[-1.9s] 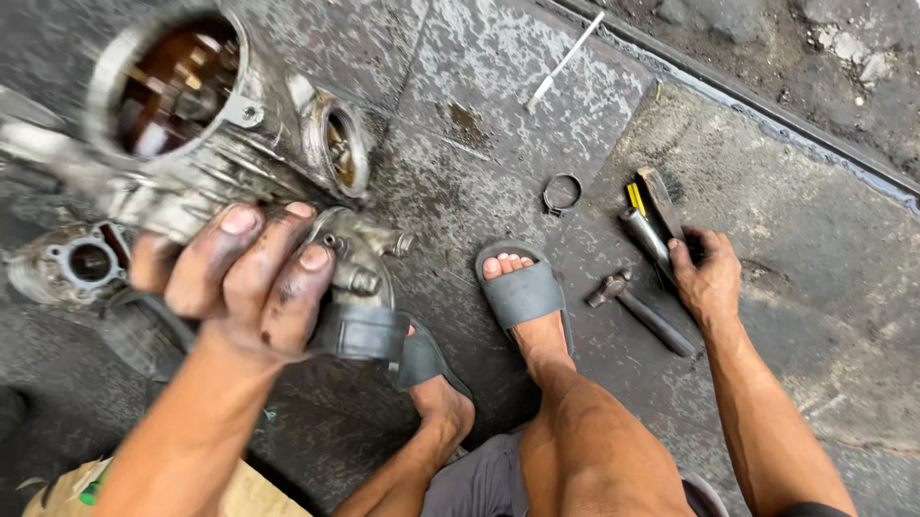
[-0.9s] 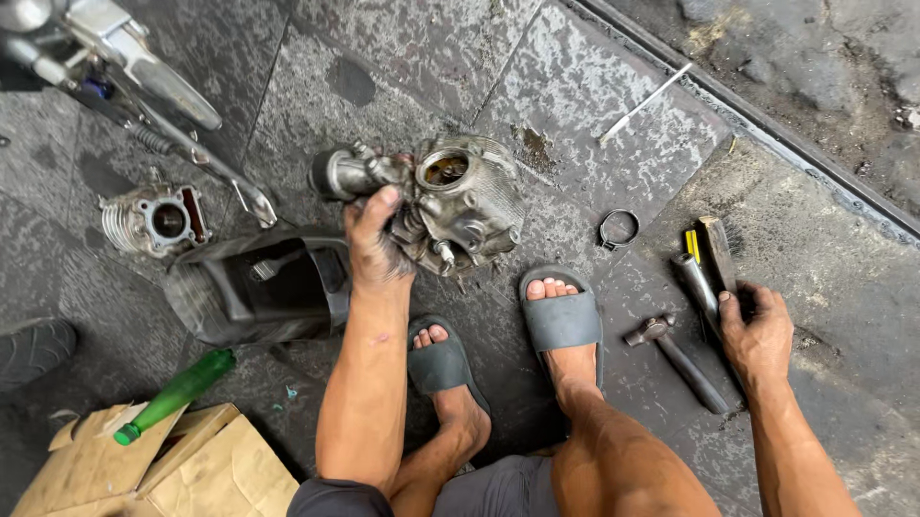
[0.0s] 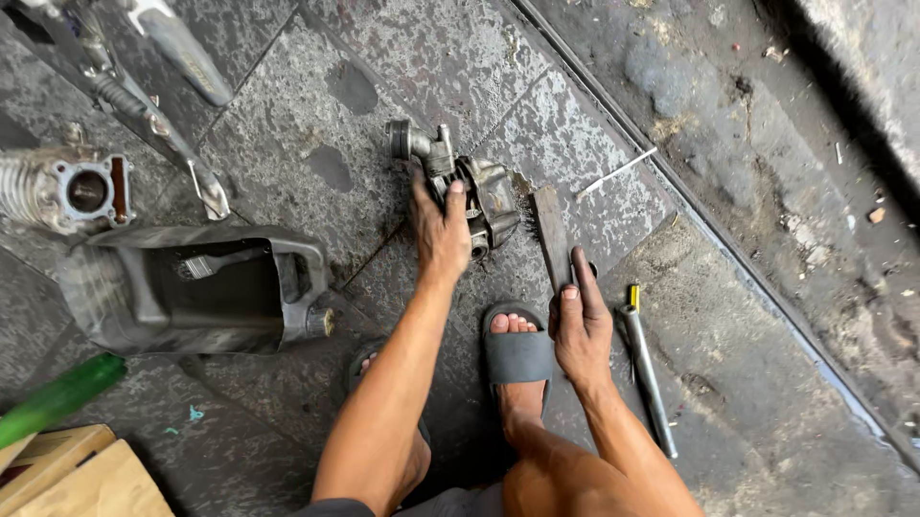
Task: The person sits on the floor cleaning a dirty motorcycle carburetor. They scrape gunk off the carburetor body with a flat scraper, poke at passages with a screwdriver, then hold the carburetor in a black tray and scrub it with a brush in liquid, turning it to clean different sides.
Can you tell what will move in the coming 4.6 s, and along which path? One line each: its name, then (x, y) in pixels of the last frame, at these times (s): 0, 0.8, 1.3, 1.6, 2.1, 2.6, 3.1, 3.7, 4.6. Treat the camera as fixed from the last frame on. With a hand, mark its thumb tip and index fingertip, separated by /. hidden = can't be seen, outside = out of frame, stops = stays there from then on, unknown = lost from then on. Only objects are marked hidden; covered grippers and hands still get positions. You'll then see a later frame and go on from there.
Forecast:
dirty metal carburetor body: (467, 194) (473, 189) (471, 181) (468, 181) (483, 180) (481, 184) (480, 192) (477, 190) (469, 187)
wooden-handled wire brush: (553, 244) (514, 185) (507, 157) (514, 164) (518, 169) (534, 239) (516, 193) (515, 202) (531, 244)
left hand: (455, 180)/(410, 169) (461, 176)/(418, 162) (469, 172)/(426, 155) (469, 171)/(425, 152) (475, 174)/(435, 147) (472, 180)/(434, 152) (473, 182)/(439, 152) (469, 182)/(435, 153) (450, 161)/(418, 150)
right hand: (566, 291)/(576, 254) (537, 228)/(540, 194) (536, 227)/(541, 193) (544, 234)/(546, 205) (538, 232)/(543, 201) (546, 235)/(552, 197) (537, 243)/(543, 209) (537, 249)/(543, 217) (544, 295)/(556, 260)

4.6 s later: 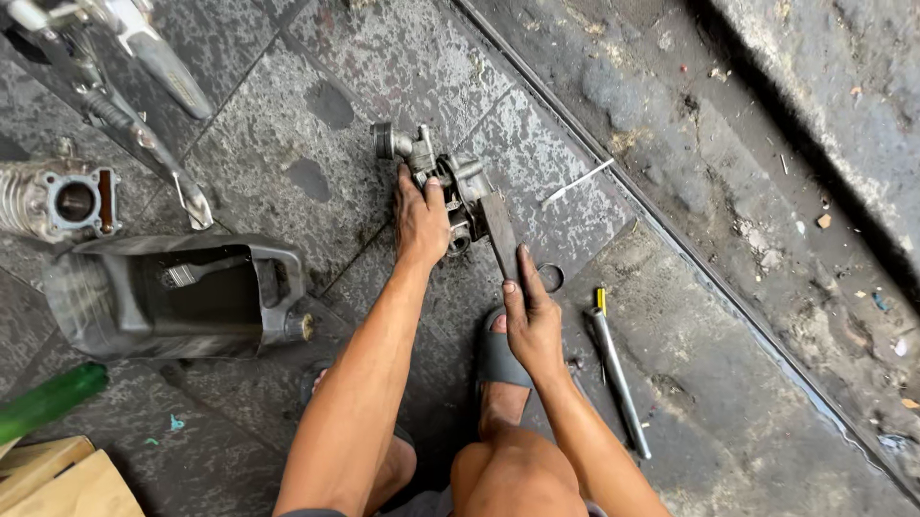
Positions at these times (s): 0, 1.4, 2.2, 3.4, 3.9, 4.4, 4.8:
wooden-handled wire brush: (502, 241) (494, 236) (500, 219) (520, 191) (519, 233) (509, 193) (542, 172)
left hand: (426, 166)/(397, 158) (418, 166)/(405, 164) (417, 168)/(393, 178) (410, 185)/(390, 200) (416, 180)/(391, 193) (429, 149)/(425, 148) (483, 222)/(416, 171)
right hand: (515, 289)/(525, 256) (509, 286)/(516, 252) (512, 246)/(516, 206) (529, 255)/(542, 231) (533, 247)/(544, 211) (530, 237)/(530, 203) (564, 212)/(553, 209)

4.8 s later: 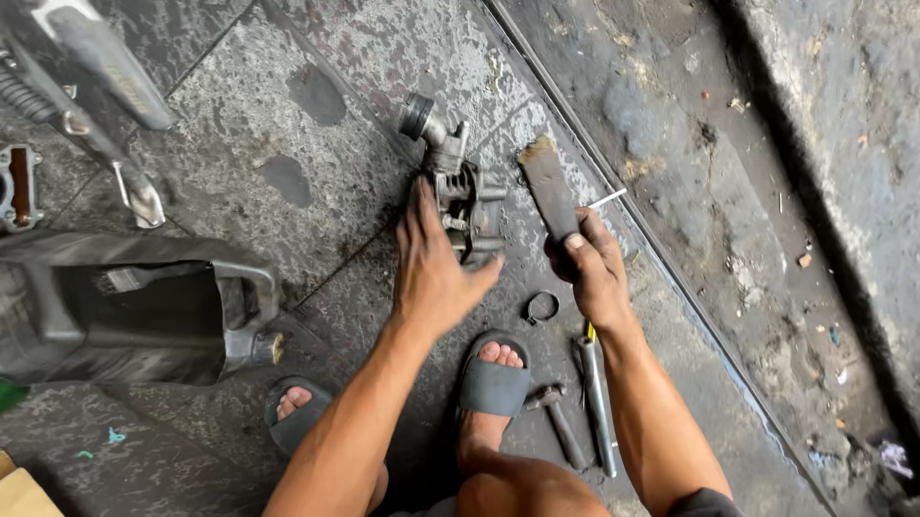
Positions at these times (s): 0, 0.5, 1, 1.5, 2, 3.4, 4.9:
dirty metal carburetor body: (460, 194) (456, 196) (456, 188) (459, 188) (450, 179) (444, 181) (461, 223)
wooden-handled wire brush: (551, 194) (511, 210) (523, 232) (477, 186) (475, 186) (457, 187) (573, 267)
left hand: (484, 245)/(415, 181) (481, 266)/(414, 198) (488, 254)/(419, 200) (488, 250)/(437, 205) (483, 243)/(435, 207) (473, 247)/(427, 212) (385, 206)/(376, 176)
right hand: (569, 242)/(556, 234) (552, 232)/(554, 247) (553, 252)/(567, 244) (495, 216)/(498, 173) (500, 223)/(505, 181) (484, 225)/(488, 180) (581, 266)/(592, 275)

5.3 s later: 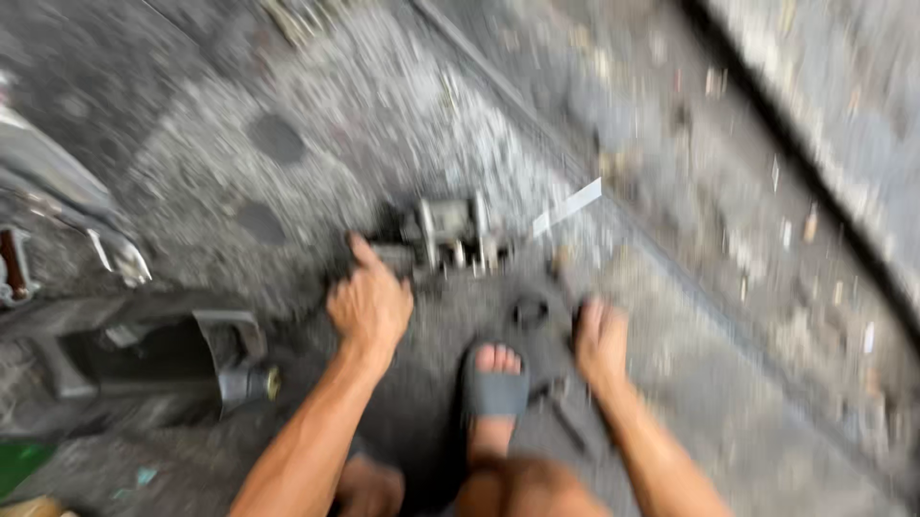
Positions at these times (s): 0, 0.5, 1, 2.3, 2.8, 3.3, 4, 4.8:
dirty metal carburetor body: (443, 237) (456, 240) (484, 256) (445, 238) (435, 235) (411, 225) (404, 218) (407, 202)
wooden-handled wire brush: (572, 284) (603, 257) (608, 279) hidden (730, 256) stops
yellow-handled screwdriver: (586, 330) (586, 330) (586, 330) (593, 311) (635, 287) (583, 259) (497, 268) (493, 232)
left hand: (404, 279)/(344, 234) (417, 264)/(410, 247) (498, 319)/(468, 296) (400, 291)/(388, 263) (374, 262)/(354, 208) (423, 213)/(310, 219) (431, 206)/(323, 211) (449, 189)/(335, 179)
right hand: (589, 298)/(582, 313) (614, 294)/(617, 290) (612, 345)/(630, 298) (582, 323)/(615, 311) (621, 288)/(618, 284) (696, 255)/(626, 275) (512, 299)/(515, 303) (500, 196)/(538, 228)

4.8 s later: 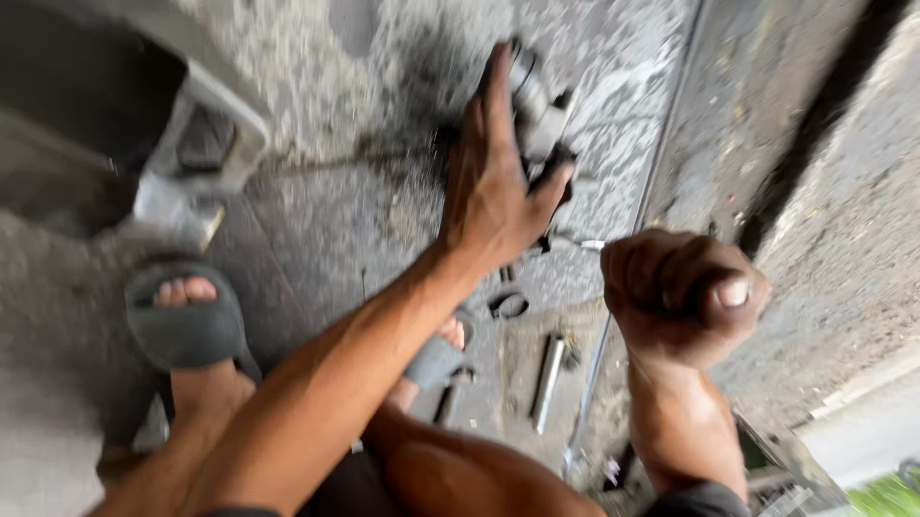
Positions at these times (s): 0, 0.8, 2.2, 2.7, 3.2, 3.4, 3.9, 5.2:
dirty metal carburetor body: (535, 144) (543, 153) (521, 191) (477, 150) (465, 114) (470, 131) (458, 139) (466, 170)
yellow-handled screwdriver: (604, 250) (612, 262) hidden hidden (488, 353) (514, 367) (545, 403) (532, 345)
left hand: (573, 163)/(493, 48) (572, 171)/(509, 52) (532, 167)/(487, 55) (496, 111)/outside (497, 64)/outside (490, 81)/outside (441, 69)/(451, 75) (450, 129)/(366, 73)
right hand: (751, 280)/(702, 307) (768, 262)/(711, 309) (688, 320)/(630, 344) (496, 352)/(485, 359) (492, 341)/(487, 348) (514, 357)/(510, 354) (570, 407)/(552, 398) (533, 379)/(548, 368)

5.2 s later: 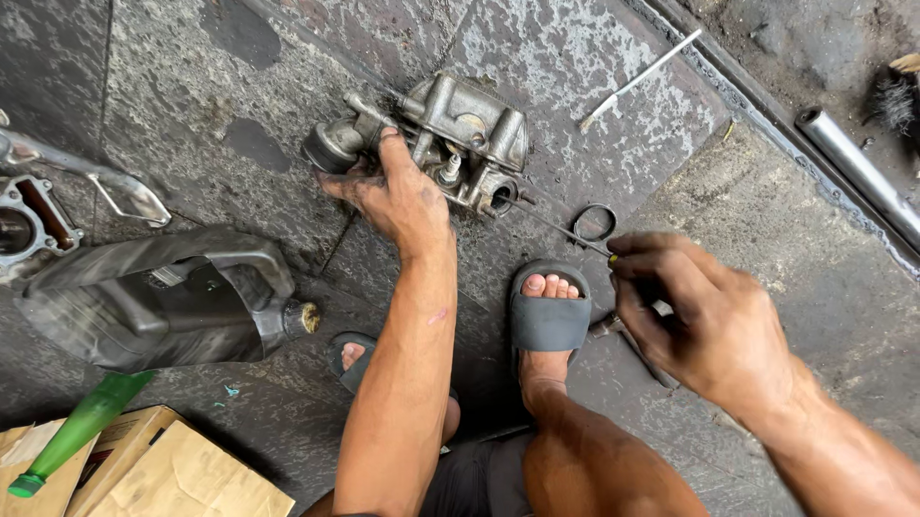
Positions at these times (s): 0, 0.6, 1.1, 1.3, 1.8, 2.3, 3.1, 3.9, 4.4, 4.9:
dirty metal carburetor body: (446, 144) (447, 143) (451, 134) (443, 123) (443, 123) (416, 119) (403, 115) (382, 120) (397, 124) (393, 122)
yellow-handled screwdriver: (601, 251) (572, 244) (549, 222) (585, 228) (518, 209) (501, 214) (495, 243) (546, 284) (502, 261) (483, 236)
left hand: (384, 137)/(326, 155) (386, 139)/(326, 147) (392, 125)/(334, 141) (384, 100)/(316, 131) (382, 94)/(307, 99) (357, 74)/(291, 82) (334, 81)/(310, 70) (315, 61)/(340, 59) (328, 75)/(345, 76) (319, 69)/(340, 68)
right hand: (617, 287)/(627, 266) (615, 304)/(575, 224) (593, 279)/(558, 213) (640, 286)/(611, 233) (562, 250)/(549, 219) (529, 251)/(502, 215) (515, 269)/(498, 234) (574, 334)/(564, 291) (530, 328)/(519, 273) (506, 281)/(485, 236)

